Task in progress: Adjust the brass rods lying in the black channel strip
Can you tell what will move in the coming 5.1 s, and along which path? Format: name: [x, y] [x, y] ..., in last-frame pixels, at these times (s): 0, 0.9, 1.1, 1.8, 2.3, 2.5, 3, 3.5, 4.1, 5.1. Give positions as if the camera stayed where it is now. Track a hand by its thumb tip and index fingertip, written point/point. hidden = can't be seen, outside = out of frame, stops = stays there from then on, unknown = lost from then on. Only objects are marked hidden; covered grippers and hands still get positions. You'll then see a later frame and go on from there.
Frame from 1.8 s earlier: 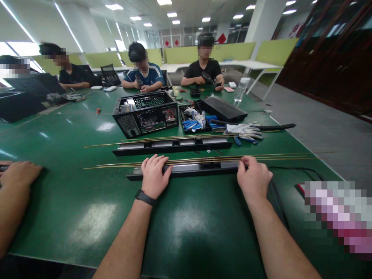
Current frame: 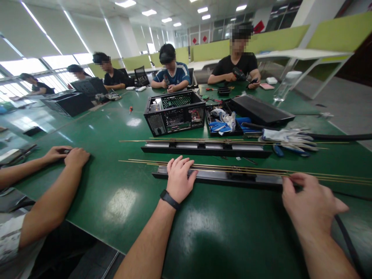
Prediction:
right hand: [289, 176]/[291, 179] [289, 175]/[291, 178] [289, 176]/[289, 177] [294, 175]/[295, 178] [295, 176]/[297, 178] [297, 176]/[299, 179] [301, 176]/[305, 179] [299, 178]/[305, 177] [288, 181]/[289, 177] [283, 181]/[284, 176]

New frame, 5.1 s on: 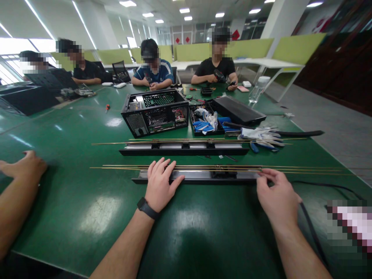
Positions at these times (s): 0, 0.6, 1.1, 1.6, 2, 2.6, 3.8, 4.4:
long thin brass rod: [214, 170] [214, 170] [211, 170] [202, 171] [195, 171] [191, 170] [179, 170] [176, 171]
right hand: [260, 176]/[260, 171] [255, 177]/[253, 172] [255, 177]/[254, 171] [249, 177]/[248, 171] [247, 177]/[247, 171] [249, 177]/[249, 171] [243, 178]/[245, 170] [239, 178]/[242, 170]

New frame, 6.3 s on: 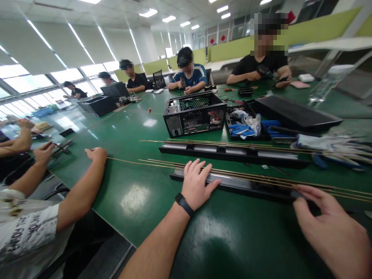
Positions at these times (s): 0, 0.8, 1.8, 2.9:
long thin brass rod: hidden [223, 176] [248, 180] [254, 181]

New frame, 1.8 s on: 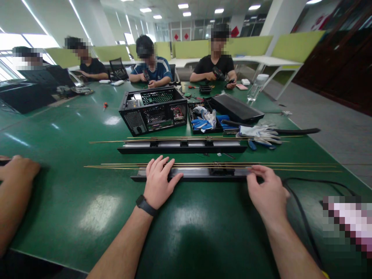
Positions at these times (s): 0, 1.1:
right hand: [255, 174]/[255, 168] [262, 174]/[262, 169]

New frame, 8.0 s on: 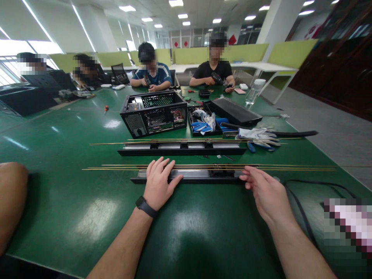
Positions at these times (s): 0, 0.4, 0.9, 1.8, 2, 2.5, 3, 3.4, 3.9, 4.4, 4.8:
long thin brass rod: [207, 169] [205, 169] [203, 168] [194, 169] [194, 169] [186, 169] [180, 169] [179, 169] [176, 169] [166, 169] [175, 170]
right hand: [250, 168]/[248, 168] [250, 168]/[249, 168] [250, 168]/[248, 168] [247, 168]/[245, 168] [249, 169]/[249, 168] [246, 169]/[244, 167] [245, 169]/[243, 167] [246, 169]/[245, 167] [244, 170]/[243, 167] [247, 169]/[245, 168] [241, 170]/[239, 168]

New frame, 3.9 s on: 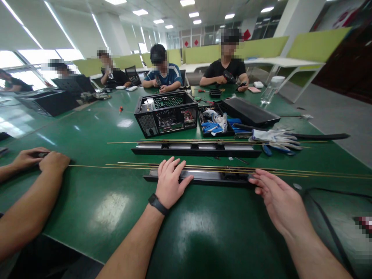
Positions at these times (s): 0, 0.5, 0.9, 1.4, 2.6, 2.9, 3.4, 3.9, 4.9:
long thin brass rod: [187, 170] [177, 169] [186, 170] [183, 170] [188, 168] [191, 168] [196, 169] [204, 169] [217, 170]
right hand: [261, 174]/[259, 172] [263, 173]/[261, 172] [257, 174]/[254, 172] [261, 175]/[256, 171] [274, 173]/[269, 172] [276, 173]/[270, 172] [274, 172]/[270, 173] [278, 172]/[273, 172] [283, 173]/[282, 174]

